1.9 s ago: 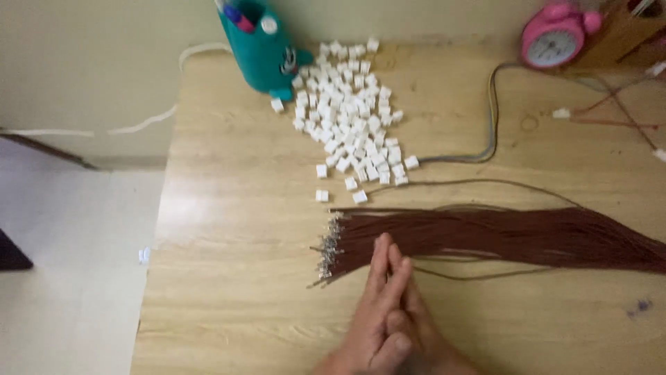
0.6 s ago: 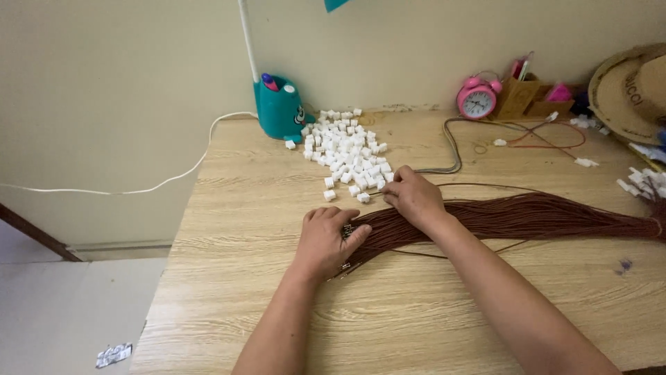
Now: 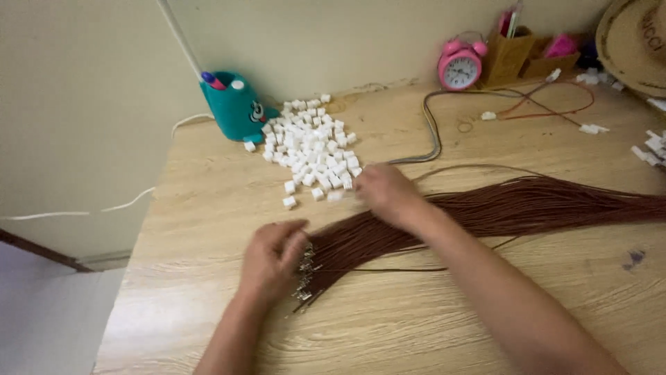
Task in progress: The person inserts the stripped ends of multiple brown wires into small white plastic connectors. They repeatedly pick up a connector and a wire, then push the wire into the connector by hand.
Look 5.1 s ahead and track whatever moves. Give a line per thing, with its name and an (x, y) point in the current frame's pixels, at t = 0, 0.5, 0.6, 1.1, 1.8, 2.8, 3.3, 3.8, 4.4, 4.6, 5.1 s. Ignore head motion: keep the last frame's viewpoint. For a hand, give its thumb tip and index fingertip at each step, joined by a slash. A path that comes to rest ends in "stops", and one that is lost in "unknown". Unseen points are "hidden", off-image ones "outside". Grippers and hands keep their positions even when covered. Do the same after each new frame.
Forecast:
brown wire with white connector: (468, 166) (490, 143) (488, 142) (477, 139) (473, 140) (446, 152) (439, 150) stops
heap of white connectors: (312, 148) (307, 141) (305, 143) (292, 144) (285, 148) stops
white plastic connector: hidden hidden hidden hidden hidden (289, 183) (285, 185) (293, 184) (305, 188) (302, 185) (311, 190)
brown wire: hidden hidden hidden hidden hidden hidden hidden (416, 274) (333, 180) (339, 174) (401, 262)
left hand: (304, 236)/(307, 223) (374, 189)/(368, 157) (380, 182)/(368, 158) (324, 197)/(322, 184) (355, 142)/(362, 133) (287, 186)/(286, 170) (284, 190)/(286, 175) (288, 190)/(288, 172) (303, 193)/(302, 176) (297, 191)/(298, 176) (307, 196)/(311, 177)
right hand: (364, 188)/(361, 189) (389, 147)/(391, 147) (386, 151)/(386, 154) (390, 151)/(390, 155) (379, 168)/(381, 168) (367, 171)/(367, 166) (309, 263)/(308, 251) (291, 277)/(301, 264) (340, 183)/(334, 184) (345, 180)/(334, 184) (333, 186)/(334, 187)

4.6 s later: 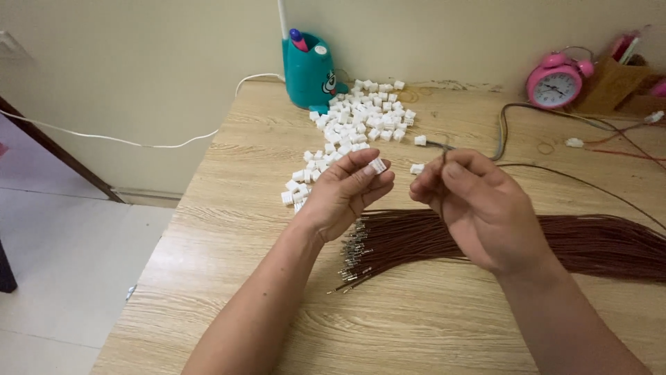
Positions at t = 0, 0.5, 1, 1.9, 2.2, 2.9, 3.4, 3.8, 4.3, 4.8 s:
white plastic connector: (378, 166) (386, 174) (394, 181) (393, 187) (391, 181) (392, 181) (395, 182) stops
brown wire: (444, 160) (477, 271) (486, 268) (490, 275) (494, 277) (412, 183) stops
left hand: (371, 171)/(375, 156) (381, 178)/(388, 160) (388, 186)/(397, 168) (387, 188)/(398, 173) (385, 184)/(395, 168) (383, 183)/(390, 170) (386, 183)/(394, 172) (389, 186)/(397, 173) stops
right hand: (448, 169)/(438, 170) (419, 174)/(417, 175) (424, 180)/(420, 186) (418, 182)/(416, 182) (416, 183)/(417, 183) (417, 183)/(418, 182) (414, 183)/(417, 184) (418, 184)/(419, 186) (413, 188)/(412, 187) (414, 189)/(414, 191)

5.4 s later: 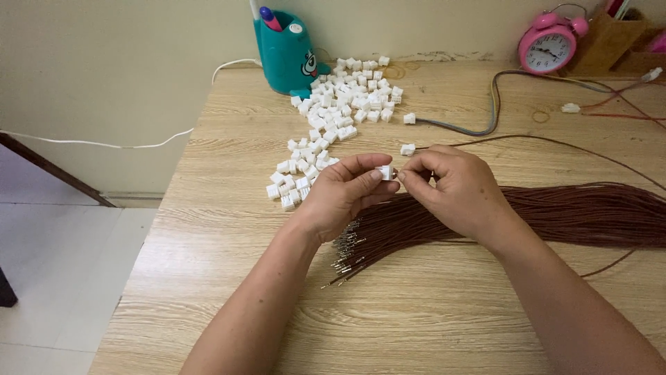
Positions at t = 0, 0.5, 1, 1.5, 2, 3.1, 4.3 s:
white plastic connector: (385, 173) (389, 173) (383, 171) (420, 137) (383, 118) stops
brown wire: (399, 174) (400, 173) (400, 174) (515, 213) (460, 167) stops
left hand: (380, 174)/(387, 159) (385, 176)/(392, 161) (381, 173)/(386, 156) (358, 180)/(363, 165) (337, 201)/(349, 199) (343, 216)/(342, 218) (338, 169)/(336, 165)
right hand: (400, 172)/(402, 179) (402, 177)/(405, 182) (407, 175)/(404, 177) (443, 133)/(443, 129) (385, 180)/(383, 173) (363, 207)/(364, 205) (380, 206)/(384, 202)

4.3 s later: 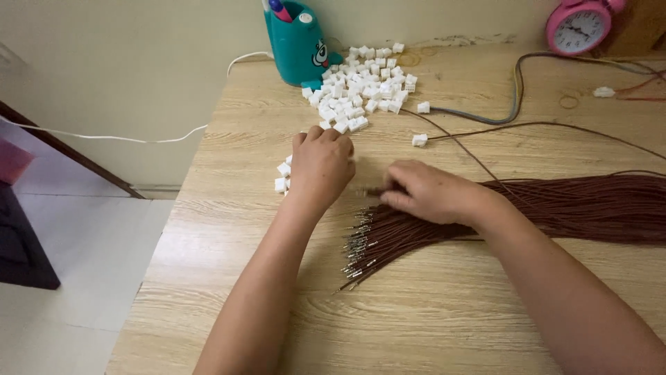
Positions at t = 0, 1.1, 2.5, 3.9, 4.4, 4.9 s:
small bunch of brown wires: (377, 193) (416, 134) (438, 130) (444, 135) (437, 139) (429, 143)
left hand: (346, 161)/(344, 157) (394, 123)/(392, 124) (387, 158)/(385, 135) (376, 149)/(387, 139) (377, 152)/(389, 138) (385, 155)/(389, 142)
right hand: (386, 198)/(391, 195) (402, 154)/(400, 147) (410, 139)/(408, 147) (413, 155)/(414, 146) (410, 154)/(412, 155) (407, 159)/(409, 157)

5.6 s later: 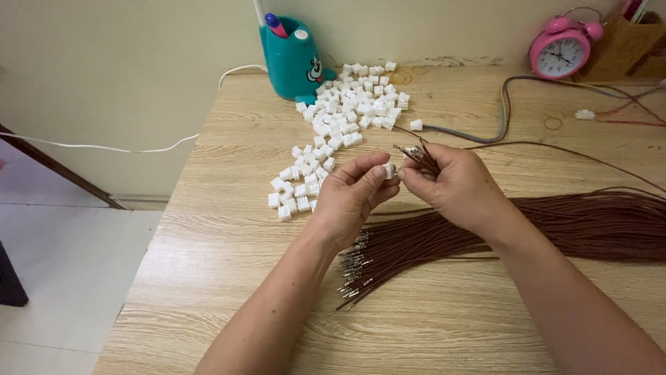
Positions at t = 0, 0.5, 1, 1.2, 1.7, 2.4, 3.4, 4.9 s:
small bunch of brown wires: (426, 160) (437, 153) (434, 165) (429, 172) (416, 178) (389, 177) (397, 166) (425, 149)
white plastic connector: (388, 171) (380, 165) (383, 167) (384, 169) (392, 172) (370, 162) (368, 195) (368, 195)
brown wire: (399, 173) (400, 163) (403, 168) (402, 171) hidden hidden (405, 198) (405, 198)
left hand: (383, 169)/(385, 157) (371, 161)/(378, 151) (372, 162)/(383, 155) (376, 163)/(385, 157) (383, 169)/(388, 163) (365, 162)/(365, 150) (337, 186)/(328, 171) (376, 149)/(382, 147)
right hand: (403, 173)/(403, 172) (412, 166)/(413, 160) (411, 171)/(411, 165) (409, 176)/(411, 171) (404, 180)/(407, 175) (390, 182)/(394, 182) (391, 168)/(392, 166) (407, 156)/(405, 154)

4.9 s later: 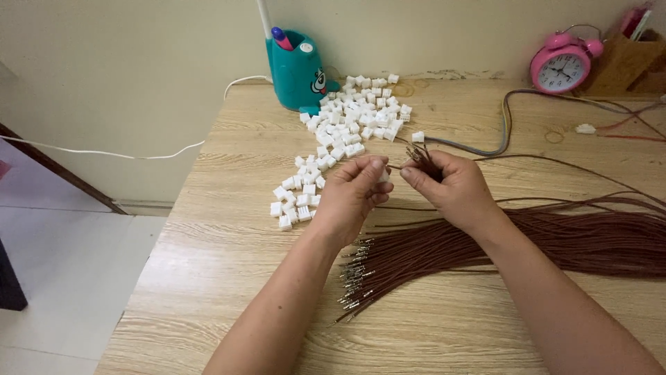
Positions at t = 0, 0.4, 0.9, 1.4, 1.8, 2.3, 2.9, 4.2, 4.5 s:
small bunch of brown wires: (426, 161) (431, 163) (431, 169) (427, 170) (425, 173) (419, 174) (418, 173) (420, 179) (421, 178)
white plastic connector: (383, 175) (374, 163) (375, 162) (377, 161) (378, 163) (379, 165) (376, 165) (381, 168) (382, 169)
left hand: (377, 161)/(383, 159) (368, 163)/(373, 150) (367, 162)/(371, 155) (370, 162)/(372, 156) (373, 163)/(373, 156) (374, 164)/(373, 161) (369, 164)/(368, 161) (377, 168)/(380, 160) (378, 169)/(381, 161)
right hand: (407, 168)/(406, 167) (408, 172)/(412, 168) (406, 174)/(411, 173) (404, 175)/(412, 175) (403, 177)/(413, 180) (402, 175)/(409, 178) (400, 173)/(413, 180) (401, 180)/(406, 177) (399, 176)/(402, 177)

